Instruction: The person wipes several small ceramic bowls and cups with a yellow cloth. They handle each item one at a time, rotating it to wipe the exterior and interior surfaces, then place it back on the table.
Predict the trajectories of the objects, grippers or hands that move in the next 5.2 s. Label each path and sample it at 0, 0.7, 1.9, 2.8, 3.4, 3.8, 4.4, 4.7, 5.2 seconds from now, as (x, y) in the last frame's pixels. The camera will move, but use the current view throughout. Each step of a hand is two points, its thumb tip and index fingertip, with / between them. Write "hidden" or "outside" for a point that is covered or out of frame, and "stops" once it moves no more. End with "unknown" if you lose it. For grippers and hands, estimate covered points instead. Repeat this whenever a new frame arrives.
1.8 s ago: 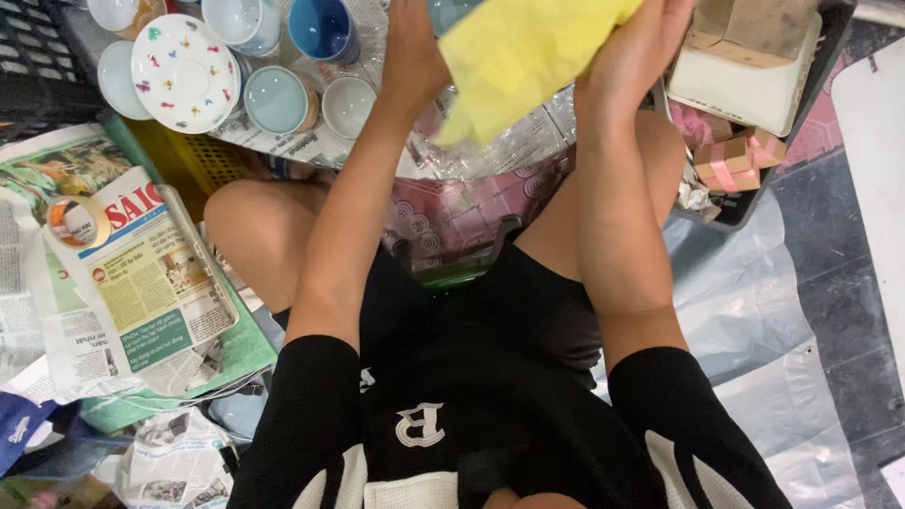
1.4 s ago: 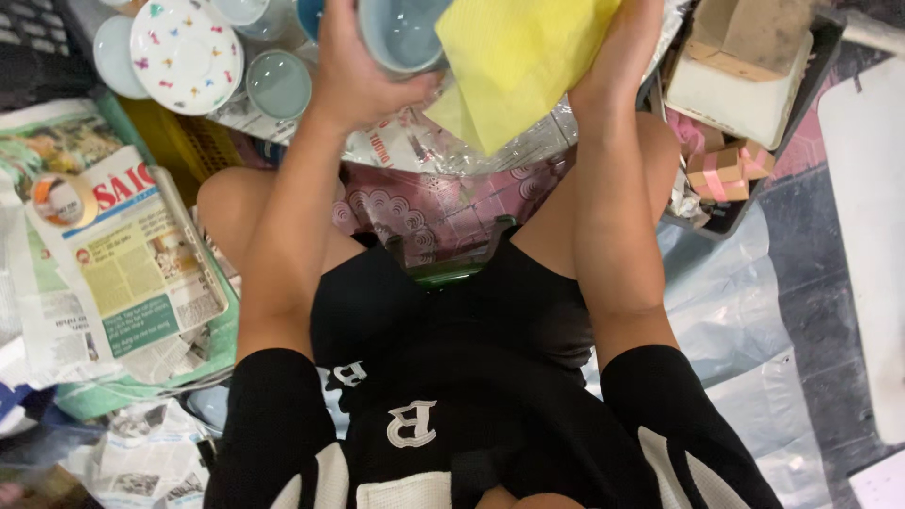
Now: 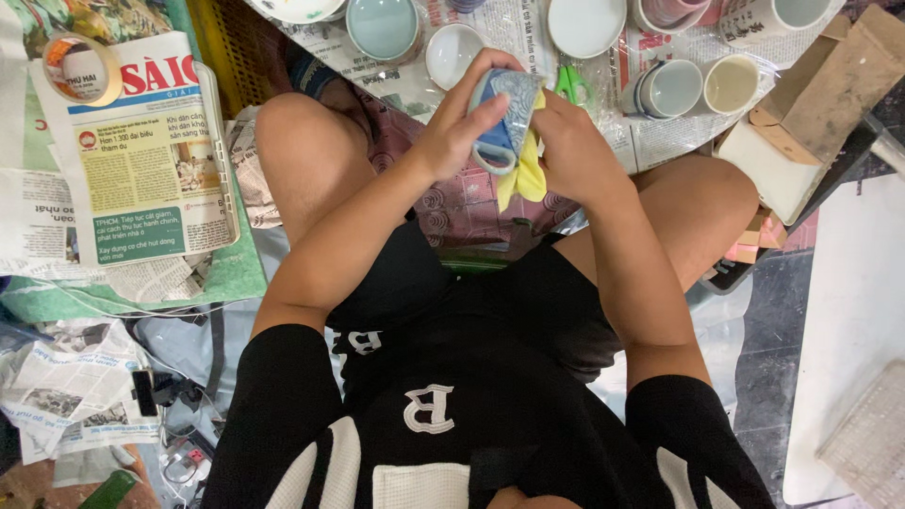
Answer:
yellow cloth: (526, 167) (551, 144) (527, 152) (585, 142) (537, 124) (552, 124) (576, 125) (588, 116) (631, 62)
blue patterned mug: (503, 116) (512, 120) (510, 120) (495, 77) (507, 92) (524, 114) (546, 107) (544, 105) (527, 85)
left hand: (505, 104)/(518, 73) (517, 145)/(524, 71) (506, 88)/(531, 88) (466, 63)/(496, 31) (499, 70)/(514, 52) (531, 103)/(532, 73) (555, 158)/(556, 62) (555, 161)/(552, 60) (518, 99)/(521, 38)
right hand: (506, 152)/(512, 118) (521, 120)/(507, 105) (516, 153)/(518, 125) (596, 129)/(593, 102) (545, 122)/(529, 89) (527, 133)/(524, 112) (549, 106)/(533, 92) (576, 97)/(561, 77) (659, 58)/(684, 46)

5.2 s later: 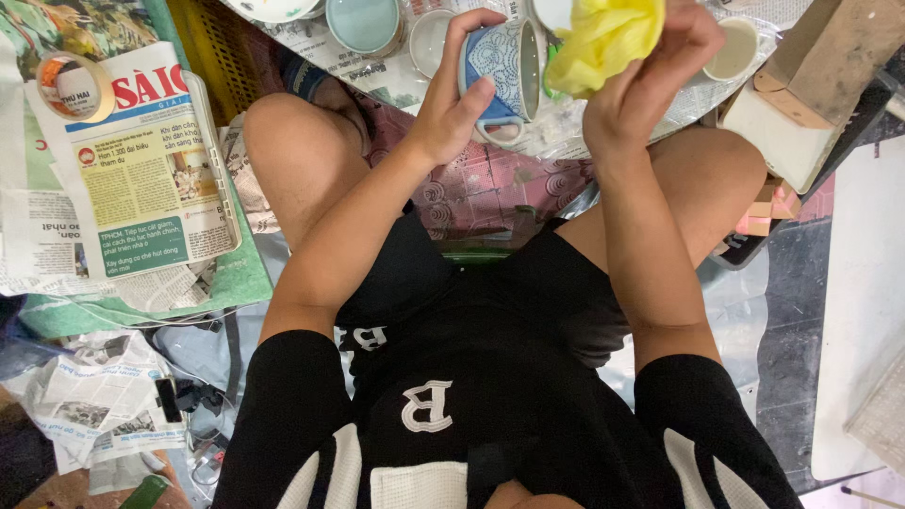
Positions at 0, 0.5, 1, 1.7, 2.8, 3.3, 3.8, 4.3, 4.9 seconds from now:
yellow cloth: (605, 42) (533, 104) (547, 111) (566, 121) (528, 171) (542, 163) (539, 164) (620, 59) (573, 118)
blue patterned mug: (499, 73) (491, 79) (509, 103) (493, 89) (504, 111) (505, 108) (504, 106) (486, 82) (500, 110)
left hand: (490, 88)/(490, 25) (487, 70)/(493, 29) (521, 150)/(514, 54) (502, 132)/(495, 31) (516, 151)/(512, 60) (519, 168)/(516, 59) (516, 166)/(512, 60) (466, 91)/(483, 32) (491, 78)/(514, 68)
right hand: (634, 36)/(657, 22) (515, 103)/(510, 74) (507, 133)/(496, 111) (565, 88)/(549, 75) (499, 135)/(485, 107) (523, 128)/(507, 105) (532, 125)/(508, 88) (634, 64)/(644, 30) (501, 141)/(502, 118)

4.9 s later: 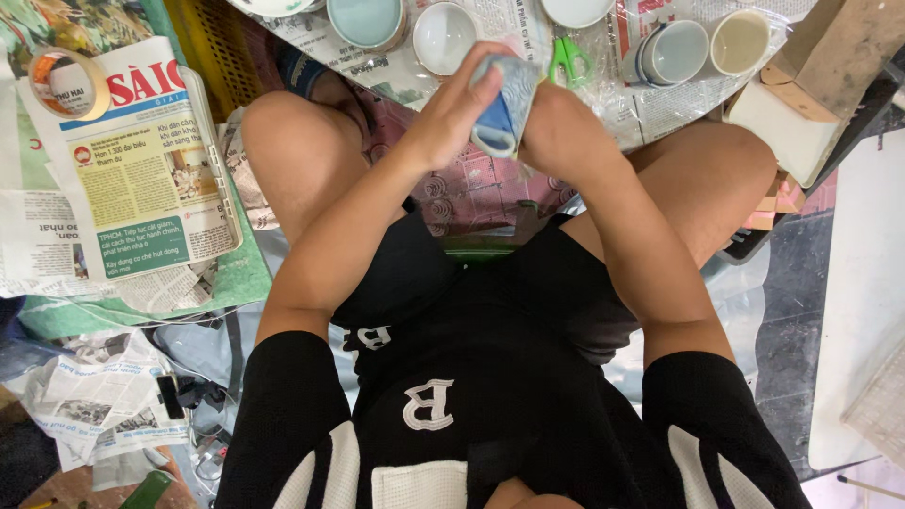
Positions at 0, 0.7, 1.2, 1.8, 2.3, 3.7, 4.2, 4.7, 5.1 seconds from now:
yellow cloth: (576, 112) (533, 165) (603, 48) (589, 52) (594, 50) hidden hidden (686, 61) (616, 69)
blue patterned mug: (502, 105) (509, 122) (360, 42) (445, 39) (441, 32) (416, 26) stops
white floral cup: (679, 51) (679, 51) (679, 51) (679, 51) (679, 51) (679, 51) (685, 41) (480, 28) (459, 69)
left hand: (492, 72)/(515, 61) (518, 169)/(522, 72) (348, 68)/outside (456, 77)/outside (454, 64)/outside (632, 93)/(642, 12) (643, 67)/(638, 8) outside/(465, 1) (445, 72)/(458, 38)
right hand: (502, 136)/(503, 112) (500, 133)/(498, 105) (606, 26)/(615, 11) (596, 32)/(610, 29) (601, 31)/(619, 29) unknown

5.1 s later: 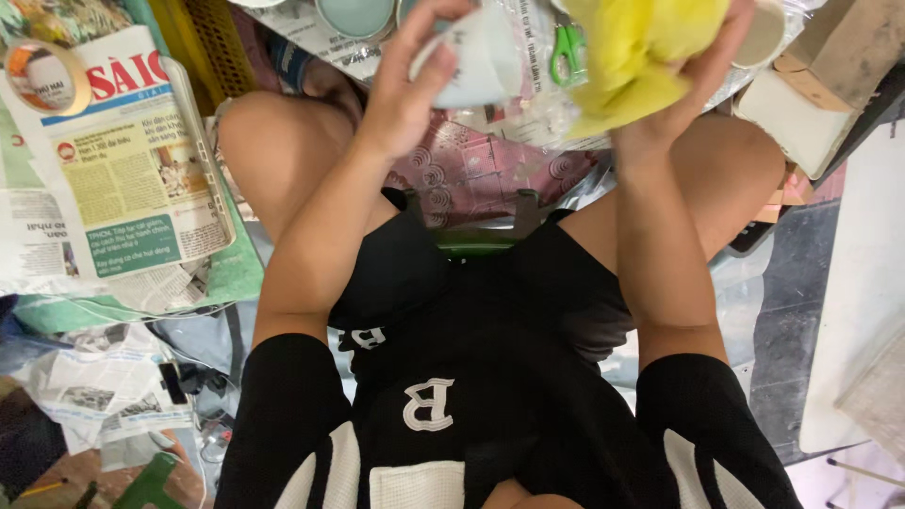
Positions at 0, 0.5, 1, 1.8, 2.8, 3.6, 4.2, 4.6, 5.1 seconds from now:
yellow cloth: (636, 57) (528, 89) (511, 166) (537, 82) (533, 135) (559, 76) (564, 119) (556, 97) (537, 120)
white floral cup: (472, 59) (442, 108) (466, 119) (483, 100) (529, 72) (520, 104) (513, 77) (487, 63) (493, 104)
left hand: (456, 58)/(470, 20) (474, 79)/(475, 80) (497, 133)/(491, 84) (467, 58)/(481, 75) (501, 115)/(506, 15) (497, 116)/(520, 58) (496, 118)/(510, 43) (468, 64)/(482, 20) (480, 104)/(495, 67)
right hand: (639, 33)/(677, 7) (499, 142)/(465, 126) (495, 137)/(480, 137) (507, 120)/(481, 109) (535, 93)/(514, 87) (537, 129)/(498, 118) (567, 69)/(533, 52) (536, 121)/(538, 88) (522, 134)/(508, 119)

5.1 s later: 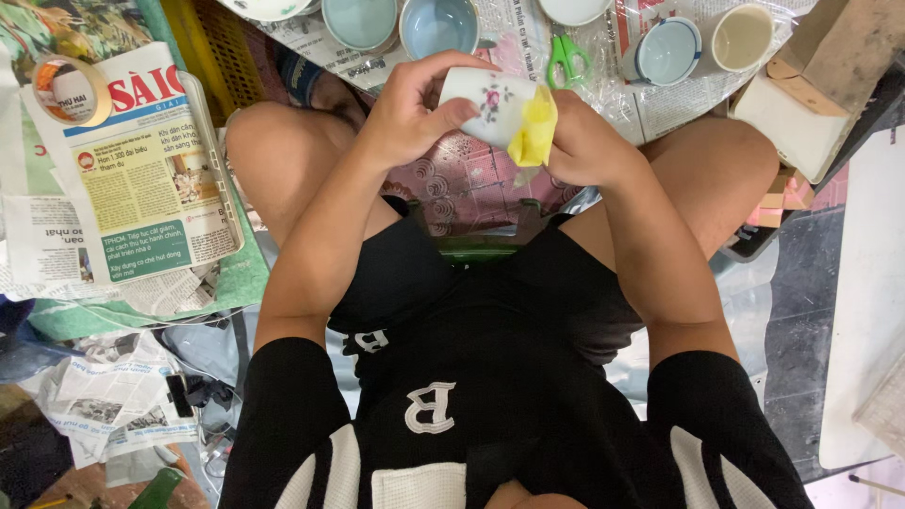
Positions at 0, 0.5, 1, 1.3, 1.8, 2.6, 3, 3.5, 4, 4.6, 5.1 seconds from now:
yellow cloth: (534, 127) (552, 108) (495, 145) (501, 144) (544, 103) (626, 47) (681, 36) (710, 37) (607, 47) (594, 69) (580, 101)
white floral cup: (486, 106) (504, 103) (474, 96) (474, 98) (502, 93) (451, 37) (528, 38) (534, 20) (528, 24) (521, 28) (521, 28)
left hand: (478, 111)/(492, 77) (493, 144)/(510, 77) (473, 74)/(481, 57) (483, 104)/(484, 75) (498, 139)/(509, 49) (477, 81)/outside (532, 74)/outside (524, 51)/outside (521, 53)/outside outside outside
right hand: (520, 141)/(506, 127) (524, 117)/(505, 103) (482, 142)/(477, 117) (486, 140)/(475, 119) (514, 111)/(498, 93) outside (747, 11)/(729, 8) (795, 18)/outside outside (663, 30)/(665, 40) (633, 47)/(631, 53)

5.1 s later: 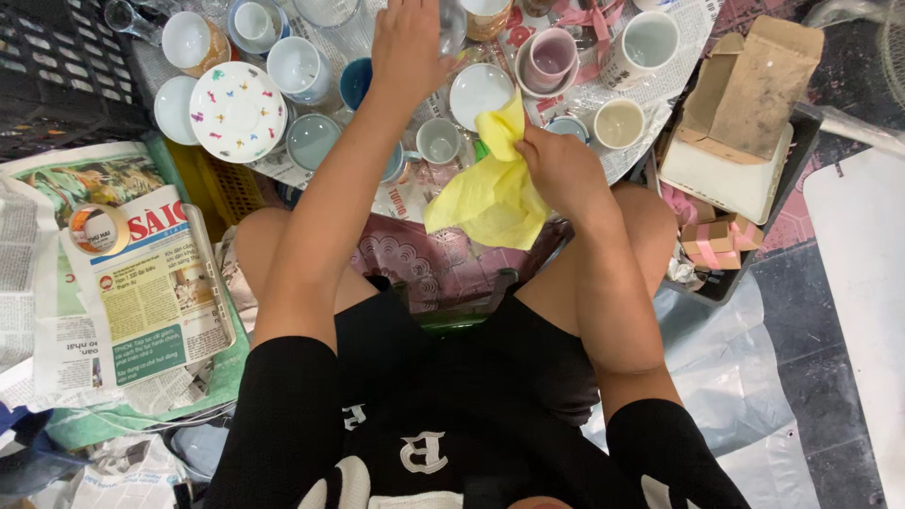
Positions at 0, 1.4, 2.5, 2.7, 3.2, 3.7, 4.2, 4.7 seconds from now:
yellow cloth: (492, 187) (456, 157) (446, 206) (440, 192) (411, 216) (438, 212) (489, 145) (440, 204)
clear drinking glass: (444, 25) (401, 189) (401, 214) (414, 204) (416, 206) (386, 204) (394, 179) (411, 201)
left hand: (454, 59)/(435, 1) (393, 172)/(400, 135) (399, 227)/(410, 182) (388, 193)/(417, 171) (409, 183)/(417, 187) (390, 212)/(394, 172) (362, 165)/(389, 148) (406, 185)/(422, 175)
right hand: (520, 143)/(524, 147) (478, 192)/(470, 168) (451, 237)/(436, 218) (434, 229)/(437, 211) (421, 234)/(406, 208) (446, 212)/(427, 198) (498, 157)/(495, 139) (447, 235)/(425, 213)

